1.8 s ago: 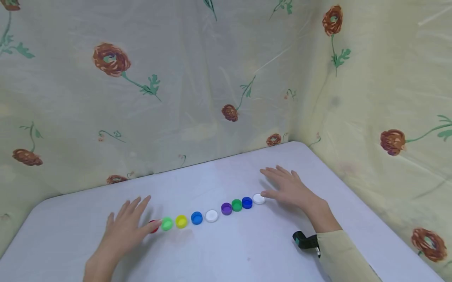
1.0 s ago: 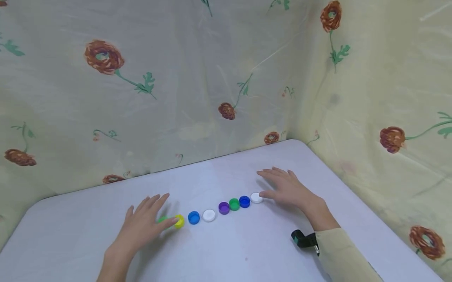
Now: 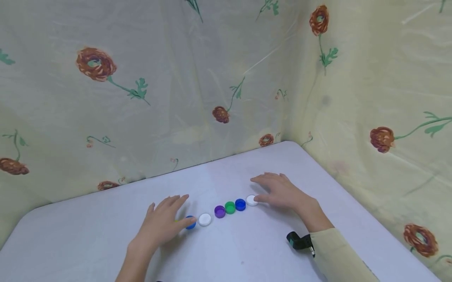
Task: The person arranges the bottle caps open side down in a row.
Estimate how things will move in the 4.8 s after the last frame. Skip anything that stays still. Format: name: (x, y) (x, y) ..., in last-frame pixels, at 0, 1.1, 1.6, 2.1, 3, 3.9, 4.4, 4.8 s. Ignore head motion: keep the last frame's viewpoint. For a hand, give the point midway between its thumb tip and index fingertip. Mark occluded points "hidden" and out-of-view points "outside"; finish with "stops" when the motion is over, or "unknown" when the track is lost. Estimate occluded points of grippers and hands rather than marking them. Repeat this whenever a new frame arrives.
left hand: (199, 201) (217, 199) (226, 198) (232, 198) (248, 195) (253, 199) stops
right hand: (256, 186) (257, 188) (256, 190) (257, 192) (259, 194) stops

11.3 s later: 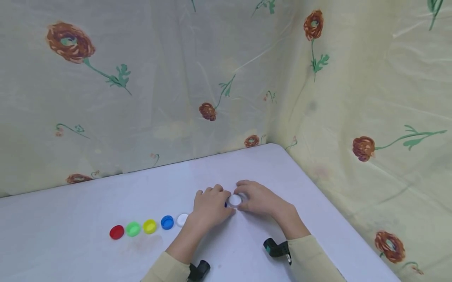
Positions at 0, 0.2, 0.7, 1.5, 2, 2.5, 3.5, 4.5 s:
dark blue bottle cap: (226, 204) (226, 204) (226, 204) (226, 204) (220, 205) (220, 206) (221, 203) (217, 199)
left hand: (237, 198) (235, 198) (233, 200) (226, 198) (224, 199) (224, 201) (226, 199) (224, 195)
right hand: (241, 197) (240, 197) (240, 197) (235, 196) (228, 200) (226, 202) (228, 200) (226, 196)

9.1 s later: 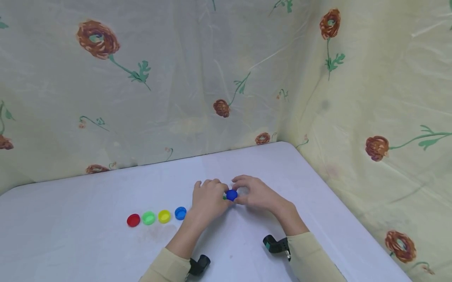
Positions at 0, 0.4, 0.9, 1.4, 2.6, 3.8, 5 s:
dark green bottle cap: (225, 197) (225, 197) (225, 197) (225, 197) (219, 203) (217, 203) (217, 198)
left hand: (236, 192) (236, 192) (237, 195) (236, 195) (224, 198) (223, 198) (224, 194)
right hand: (238, 192) (240, 194) (242, 195) (242, 195) (229, 198) (225, 199) (228, 195)

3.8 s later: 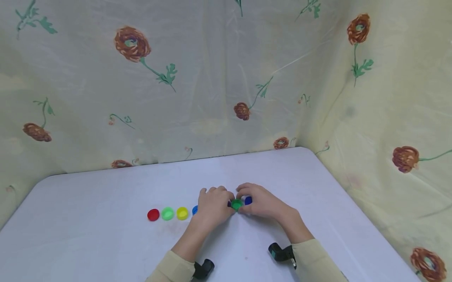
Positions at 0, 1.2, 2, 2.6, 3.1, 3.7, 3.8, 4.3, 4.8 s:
dark green bottle cap: (237, 204) (237, 199) (235, 196) (235, 195) (235, 195) (237, 196) stops

